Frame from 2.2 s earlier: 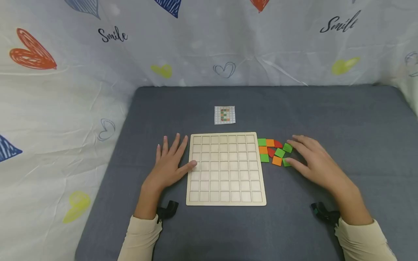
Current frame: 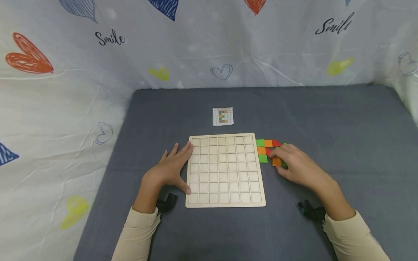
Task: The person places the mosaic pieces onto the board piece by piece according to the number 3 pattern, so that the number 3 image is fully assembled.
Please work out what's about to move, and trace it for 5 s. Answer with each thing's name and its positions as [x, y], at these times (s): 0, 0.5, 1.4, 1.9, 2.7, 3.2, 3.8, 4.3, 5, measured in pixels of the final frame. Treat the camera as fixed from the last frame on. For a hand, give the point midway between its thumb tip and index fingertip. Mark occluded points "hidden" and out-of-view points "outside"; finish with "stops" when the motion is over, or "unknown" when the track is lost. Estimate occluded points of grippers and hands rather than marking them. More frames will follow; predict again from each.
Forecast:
orange square tile: [277, 162] [270, 156] [250, 150] [240, 149] [233, 148] stops
right hand: [273, 163] [266, 158] [245, 153] [237, 152] [229, 151] [228, 152] [228, 152] [240, 154] [280, 164]

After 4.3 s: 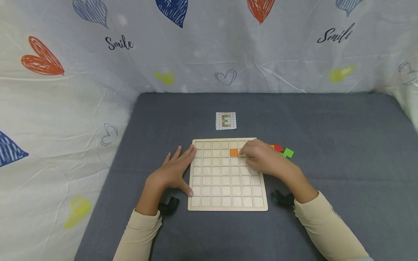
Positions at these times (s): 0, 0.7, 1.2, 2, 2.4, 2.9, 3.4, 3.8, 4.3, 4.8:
green square tile: [290, 167] [288, 167] [288, 168] [284, 167] [277, 163] [266, 161] [254, 156] [244, 156] [237, 152] [233, 151]
right hand: [243, 157] [283, 168] [288, 170] [283, 170] [276, 167] [265, 162] [253, 159] [244, 156] [237, 155] [231, 154]

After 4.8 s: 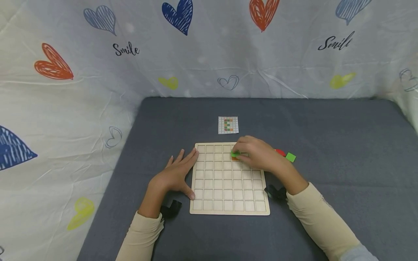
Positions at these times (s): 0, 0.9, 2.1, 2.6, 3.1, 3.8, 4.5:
green square tile: [235, 154] [227, 157] stops
red quarter-circle tile: [274, 161] [274, 161] [274, 161] [274, 161] [274, 163] [275, 166] [276, 169]
right hand: [233, 157] [227, 159] [226, 160] [228, 165] [257, 166] [274, 168] [276, 173]

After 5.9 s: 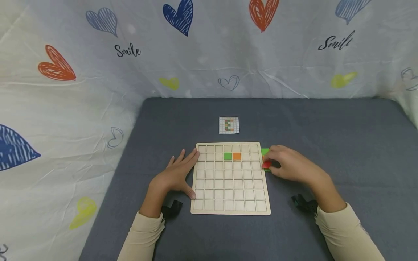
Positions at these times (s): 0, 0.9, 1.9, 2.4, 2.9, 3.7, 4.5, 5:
red quarter-circle tile: [266, 165] [246, 158] [233, 156] [225, 158] [220, 158] stops
right hand: [266, 167] [245, 161] [232, 158] [225, 159] [221, 160] [219, 158] [223, 166] [239, 179]

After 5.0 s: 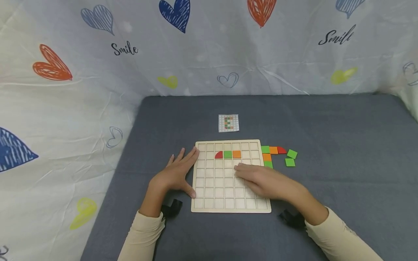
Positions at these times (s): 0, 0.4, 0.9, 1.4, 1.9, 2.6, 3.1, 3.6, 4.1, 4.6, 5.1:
green square tile: [292, 154] [293, 155] [293, 157] [295, 159] [297, 159] [290, 161] [283, 161] [273, 162] [262, 162] [249, 163] [236, 164]
right hand: [239, 177] [282, 159] [291, 161] [291, 163] [294, 161] [287, 162] [280, 163] [271, 164] [259, 165] [247, 165] [235, 165]

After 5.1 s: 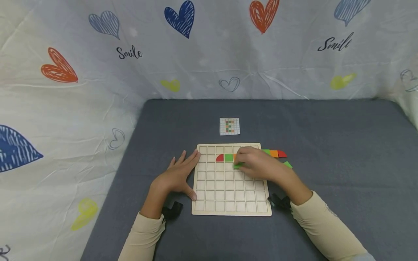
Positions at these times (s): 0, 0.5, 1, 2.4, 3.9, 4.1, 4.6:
green square tile: [237, 166] [228, 165] [222, 166] stops
orange square tile: [268, 160] [268, 160] [268, 160] [268, 160] [277, 164] stops
right hand: [237, 168] [226, 168] [220, 168] [236, 175] [274, 165] stops

